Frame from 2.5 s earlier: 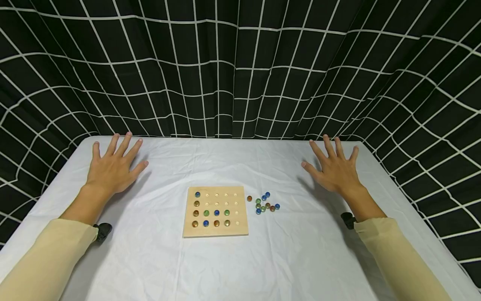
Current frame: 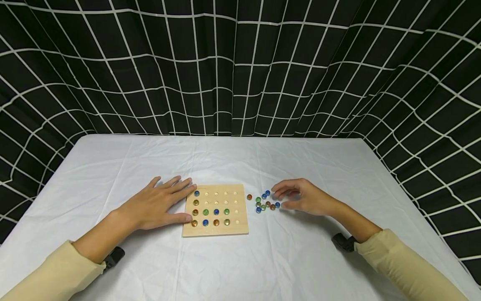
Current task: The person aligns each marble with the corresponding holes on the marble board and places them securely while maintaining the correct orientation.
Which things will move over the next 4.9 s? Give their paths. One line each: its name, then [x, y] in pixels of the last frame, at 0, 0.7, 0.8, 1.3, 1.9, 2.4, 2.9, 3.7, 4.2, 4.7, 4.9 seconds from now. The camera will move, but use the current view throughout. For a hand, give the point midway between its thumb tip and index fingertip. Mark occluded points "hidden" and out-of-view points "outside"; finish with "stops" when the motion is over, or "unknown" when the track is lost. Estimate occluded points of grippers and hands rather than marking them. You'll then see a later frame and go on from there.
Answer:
blue glass marble: [277, 205] [277, 205] [277, 205] [277, 204] [276, 203] [270, 200] [253, 207] [239, 219] stops
right hand: [281, 200] [280, 202] [280, 202] [279, 203] [278, 201] [272, 198] [256, 207] [241, 220] [240, 219] [257, 200] [264, 194]

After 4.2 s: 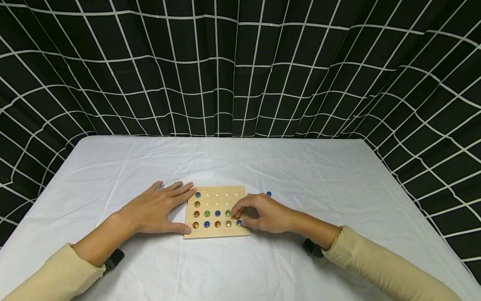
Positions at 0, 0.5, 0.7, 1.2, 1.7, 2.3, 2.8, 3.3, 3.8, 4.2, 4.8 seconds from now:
blue glass marble: [268, 194] [268, 194] [268, 194] [268, 194] [269, 194] [267, 192] [257, 196] [243, 204] [238, 212] stops
right hand: [241, 221] [258, 201] [266, 195] [272, 191] [272, 194] [271, 192] [261, 196] [247, 206] [240, 213] [243, 209] [259, 195]

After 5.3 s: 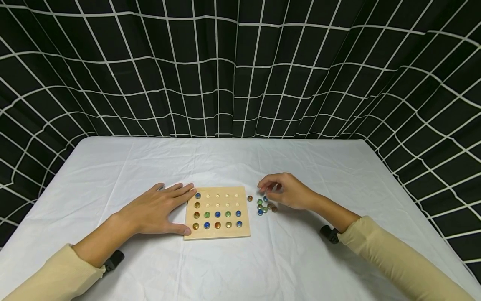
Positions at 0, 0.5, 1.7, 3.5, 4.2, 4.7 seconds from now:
light blue glass marble: [265, 198] [265, 199] [261, 193] [238, 204] stops
right hand: [267, 193] [267, 197] [264, 193] [240, 200] [261, 193] [272, 199]

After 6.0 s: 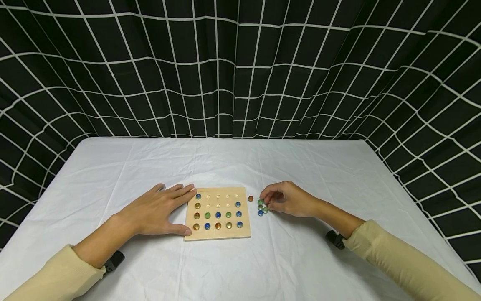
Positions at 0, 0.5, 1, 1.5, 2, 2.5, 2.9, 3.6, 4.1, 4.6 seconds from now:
amber glass marble: [268, 204] [259, 195] [247, 194] [238, 194] stops
right hand: [269, 205] [263, 196] [251, 194] [239, 195] [237, 195] [242, 193] [261, 195] [278, 209] [276, 209] [272, 204]

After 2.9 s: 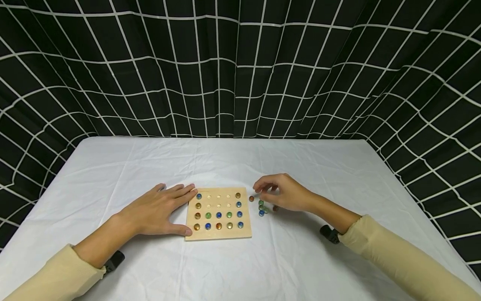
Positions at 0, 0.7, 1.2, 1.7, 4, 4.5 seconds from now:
reddish-brown glass marble: [275, 208] [275, 208] [275, 208] [270, 203] [227, 203] [229, 205]
right hand: [261, 195] [279, 209] [277, 209] [273, 205] [230, 203] [246, 195]

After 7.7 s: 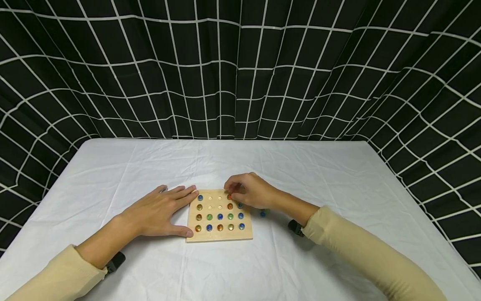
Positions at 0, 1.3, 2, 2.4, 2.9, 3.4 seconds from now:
green glass marble: hidden [263, 204] [262, 203] [259, 200] [247, 197] [234, 198]
right hand: [233, 195] [266, 200] [264, 203] [261, 199] [250, 195] [235, 197]

